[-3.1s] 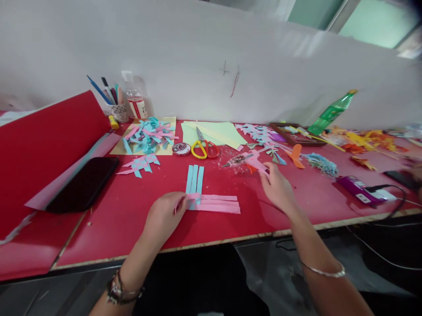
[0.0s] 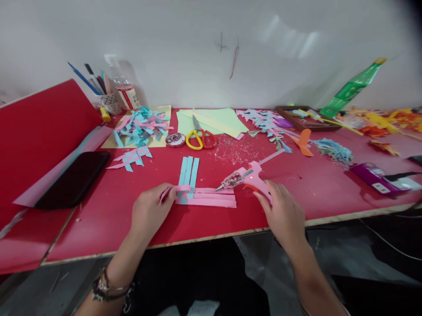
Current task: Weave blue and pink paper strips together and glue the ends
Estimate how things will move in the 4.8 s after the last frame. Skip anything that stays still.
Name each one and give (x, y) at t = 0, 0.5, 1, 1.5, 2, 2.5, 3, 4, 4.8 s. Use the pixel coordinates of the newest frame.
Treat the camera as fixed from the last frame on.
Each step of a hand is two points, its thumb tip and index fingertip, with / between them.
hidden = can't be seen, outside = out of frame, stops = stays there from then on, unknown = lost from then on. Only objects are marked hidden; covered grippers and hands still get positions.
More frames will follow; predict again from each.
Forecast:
pink hot glue gun: (251, 176) (262, 179) (268, 178) (280, 169) (250, 160) (259, 162) stops
left hand: (172, 192)/(175, 196) (172, 191)/(175, 196) (172, 192)/(175, 196) (173, 191)/(175, 197) (182, 194)/(182, 195) (189, 201)/(190, 201) (182, 195)/(183, 197) (189, 197)/(191, 197) (189, 197)/(191, 196)
right hand: (257, 192)/(263, 181) (269, 195)/(273, 184) (276, 196)/(282, 185) (279, 187)/(289, 176) (236, 177)/(234, 163) (213, 190)/(207, 185) (226, 187)/(221, 187) (227, 193)/(222, 196) (235, 192)/(226, 194)

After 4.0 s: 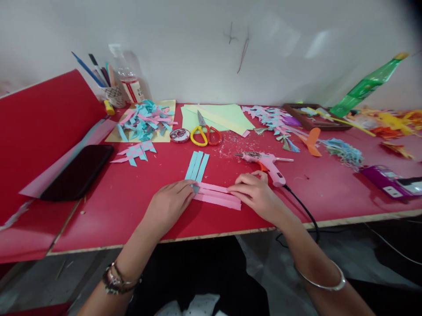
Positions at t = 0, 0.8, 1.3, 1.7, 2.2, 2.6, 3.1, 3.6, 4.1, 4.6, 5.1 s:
left hand: (193, 194)/(194, 193) (193, 194)/(195, 192) (194, 194)/(194, 193) (193, 194)/(194, 193) (193, 193)/(194, 192) (193, 193)/(194, 194) (192, 194)/(194, 194) (191, 193)/(194, 193) (193, 193)/(194, 193) (120, 152)/(123, 156) (184, 188)/(187, 175)
right hand: (232, 191)/(227, 193) (240, 190)/(231, 192) (246, 189)/(236, 190) (246, 191)/(235, 194) (244, 192)/(235, 194) (252, 193)/(240, 195) (217, 196)/(202, 184) (223, 191)/(209, 181) (231, 195)/(221, 178) (219, 208)/(217, 191) (234, 201)/(226, 197)

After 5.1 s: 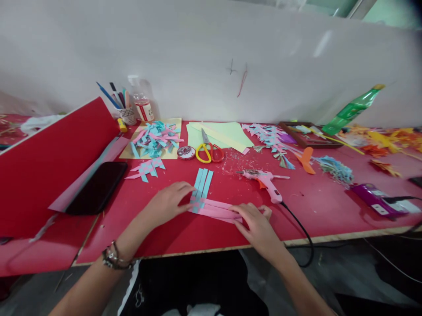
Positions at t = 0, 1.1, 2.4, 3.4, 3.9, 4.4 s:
pink hot glue gun: (264, 178) (264, 178) (268, 175) (230, 195) (236, 195) (239, 193)
woven blue and pink paper strips: (206, 205) (197, 202) stops
left hand: (192, 204)/(194, 191) (195, 213)/(194, 202) (181, 200)/(186, 214) stops
right hand: (237, 217)/(230, 212) (208, 213)/(202, 197) (267, 193)/(270, 183) (234, 211)/(236, 196) (242, 209)/(242, 196) (243, 209)/(244, 195)

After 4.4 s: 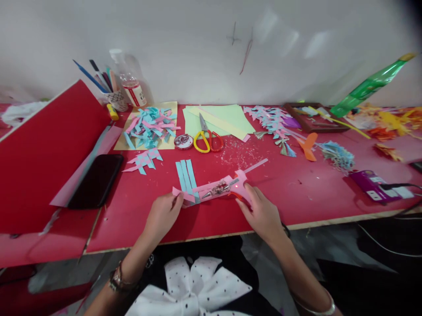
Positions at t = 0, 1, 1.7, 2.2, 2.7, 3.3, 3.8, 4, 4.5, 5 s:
pink hot glue gun: (237, 184) (239, 185) (256, 182) (267, 181) (284, 171) (277, 172) stops
right hand: (241, 199)/(243, 185) (244, 199)/(245, 185) (261, 197)/(262, 184) (271, 195)/(272, 182) (278, 186)/(290, 175) (264, 186)/(268, 178) (263, 187)/(265, 179) stops

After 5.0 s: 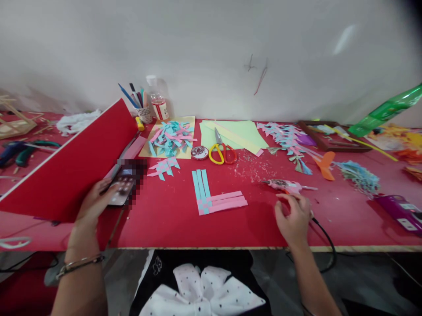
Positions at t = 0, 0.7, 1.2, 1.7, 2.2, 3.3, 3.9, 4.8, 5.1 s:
left hand: (117, 183)/(111, 179) (121, 195)/(113, 178) (120, 186)/(112, 177) (123, 186)/(113, 176) (130, 183)/(122, 172) (197, 222)/(204, 211) (197, 222)/(204, 211) (206, 215)/(204, 203) (202, 206)/(196, 193)
right hand: (279, 202)/(277, 197) (278, 203)/(276, 197) (279, 203)/(276, 197) (278, 203)/(276, 198) (275, 203)/(272, 197) (223, 226)/(221, 208) (241, 219)/(240, 204) (247, 216)/(244, 203) (286, 200)/(294, 191)

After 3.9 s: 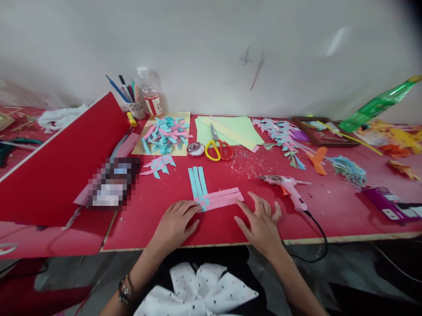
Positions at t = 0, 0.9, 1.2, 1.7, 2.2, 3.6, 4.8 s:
pink hot glue gun: (286, 183) (286, 183) (286, 183) (286, 175) (289, 172) stops
woven blue and pink paper strips: (208, 197) (208, 196) (206, 194) (205, 193) (205, 194) (174, 156) (184, 163)
scissors with yellow and red handles: (217, 146) (217, 146) (217, 146) (217, 146) (217, 146) (214, 142) (233, 152)
left hand: (194, 220)/(201, 209) (204, 213)/(201, 201) (199, 204)/(192, 191) (193, 198)/(191, 191) (191, 198)/(188, 189) (169, 154)/(167, 153) (186, 166)/(183, 166)
right hand: (238, 215)/(237, 201) (244, 212)/(241, 199) (282, 195)/(290, 186) (289, 185)/(289, 181) (218, 203)/(215, 181) (212, 149)/(217, 146) (225, 156)/(227, 164)

